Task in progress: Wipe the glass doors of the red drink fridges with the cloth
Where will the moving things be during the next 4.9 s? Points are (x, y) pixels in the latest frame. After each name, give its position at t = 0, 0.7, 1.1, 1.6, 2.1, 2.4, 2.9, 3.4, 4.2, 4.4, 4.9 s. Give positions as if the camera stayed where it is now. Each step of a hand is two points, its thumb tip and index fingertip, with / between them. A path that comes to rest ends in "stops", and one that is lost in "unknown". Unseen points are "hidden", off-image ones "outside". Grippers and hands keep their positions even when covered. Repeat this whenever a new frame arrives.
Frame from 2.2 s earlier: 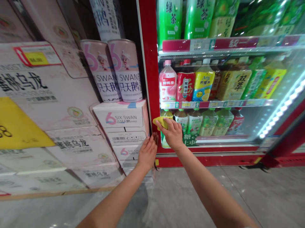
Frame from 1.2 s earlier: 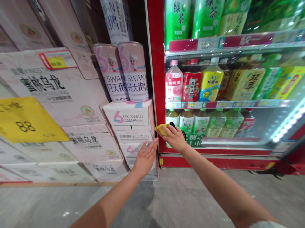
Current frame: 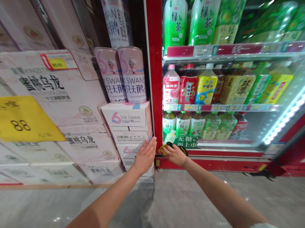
yellow cloth with black backing: (166, 149) (172, 144) (179, 124) (195, 121) (199, 126) (183, 133) (165, 118) (160, 124) (179, 125) (170, 122) (179, 129)
left hand: (154, 153)/(157, 142) (159, 148)/(161, 136) (162, 145)/(165, 133) (164, 144)/(169, 131) (167, 144)/(173, 132) (168, 144)/(173, 132) (162, 152)/(164, 138) (162, 158)/(164, 143) (162, 145)/(161, 130) (162, 139)/(161, 123) (166, 136)/(168, 121)
right hand: (165, 154)/(161, 152) (173, 148)/(167, 146) (180, 130)/(172, 124) (195, 127)/(189, 121) (197, 131)/(191, 125) (184, 137)/(176, 134) (165, 125)/(157, 118) (161, 130)/(153, 125) (177, 130)/(171, 124) (173, 126)/(165, 121) (181, 132)/(172, 128)

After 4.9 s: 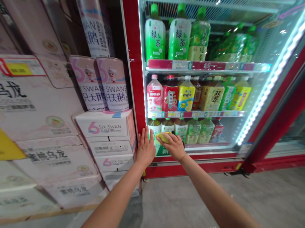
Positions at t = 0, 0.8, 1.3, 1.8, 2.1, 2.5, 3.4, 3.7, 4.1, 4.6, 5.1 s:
yellow cloth with black backing: (163, 137) (191, 118) (190, 123) (197, 121) (201, 131) (216, 121) (206, 127) (227, 120) (228, 120) (230, 120) (235, 123)
left hand: (151, 145)/(152, 130) (156, 146)/(160, 133) (164, 145)/(169, 132) (183, 138)/(186, 124) (186, 140)/(187, 124) (186, 140)/(185, 125) (193, 135)/(191, 123) (193, 136)/(196, 124) (197, 136)/(204, 125) (207, 136)/(215, 124) (209, 135)/(222, 126)
right hand: (166, 140)/(157, 137) (191, 124)/(187, 114) (193, 129)/(187, 122) (197, 128)/(195, 120) (201, 134)/(200, 127) (210, 127)/(213, 119) (207, 132)/(204, 125) (222, 126)/(223, 117) (227, 125)/(225, 118) (230, 126)/(228, 118) (235, 127)/(235, 118)

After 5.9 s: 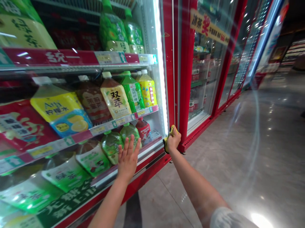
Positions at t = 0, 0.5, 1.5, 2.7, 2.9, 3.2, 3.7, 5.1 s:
yellow cloth with black backing: (170, 136) (171, 127) (169, 115) (146, 118) (122, 128) (132, 125) (112, 150) (49, 157)
left hand: (135, 152)/(140, 140) (136, 153)/(140, 140) (131, 154)/(131, 139) (103, 164)/(96, 152) (96, 167)/(86, 154) (79, 167)/(60, 156) (61, 179)/(44, 171) outside
right hand: (172, 132)/(174, 124) (173, 122)/(175, 115) (168, 123)/(170, 111) (141, 129)/(139, 118) (122, 141)/(113, 134) (135, 134)/(126, 126) (116, 158)/(104, 162) (54, 168)/(15, 170)

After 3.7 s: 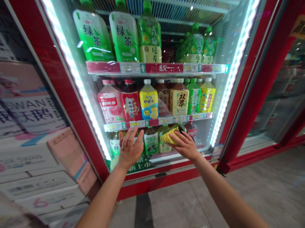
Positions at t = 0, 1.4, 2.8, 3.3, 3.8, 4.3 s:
yellow cloth with black backing: (171, 136) (148, 125) (98, 130) (82, 122) (86, 114) (110, 108)
left hand: (141, 142)/(142, 132) (111, 147)/(107, 137) (104, 153)/(90, 144) (104, 154)/(88, 146) (101, 150)/(85, 141) (99, 145)/(85, 137)
right hand: (172, 143)/(165, 142) (145, 133)/(137, 126) (99, 139)/(85, 136) (83, 135)/(72, 133) (92, 126)/(75, 121) (112, 120)/(97, 111)

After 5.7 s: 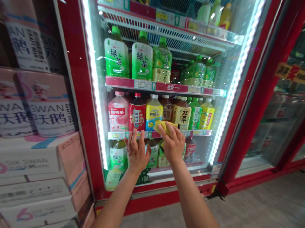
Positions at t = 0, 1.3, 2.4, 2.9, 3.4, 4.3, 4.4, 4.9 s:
yellow cloth with black backing: (165, 128) (204, 135) (222, 119) (231, 118) (232, 115) (230, 119) (232, 110) (225, 109)
left hand: (147, 144)/(143, 132) (169, 149)/(174, 138) (183, 147)/(191, 135) (195, 138)/(207, 126) (201, 137)/(213, 126) (193, 136)/(206, 124) (191, 135)/(204, 122) (182, 134)/(192, 120)
right hand: (168, 136)/(161, 126) (202, 141)/(204, 129) (216, 127)/(224, 114) (229, 125)/(229, 115) (228, 121)/(230, 111) (229, 125)/(230, 113) (227, 116)/(232, 103) (223, 114)/(226, 102)

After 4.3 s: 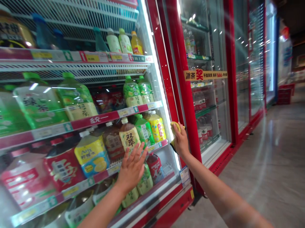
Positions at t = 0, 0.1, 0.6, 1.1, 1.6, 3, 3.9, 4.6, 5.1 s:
yellow cloth with black backing: (176, 129) (172, 121) (165, 124) (154, 124) (136, 139) (83, 149) (40, 175) (9, 182) (14, 172)
left hand: (145, 164)/(149, 148) (142, 164)/(145, 148) (129, 170)/(128, 154) (113, 179)/(106, 165) (95, 195)/(75, 187) (32, 226)/outside outside outside outside
right hand: (178, 134)/(173, 124) (172, 128)/(169, 116) (165, 129)/(162, 117) (156, 131)/(151, 119) (143, 145)/(132, 137) (93, 153)/(71, 146) (49, 183)/(16, 179) (21, 194)/outside (20, 178)/outside

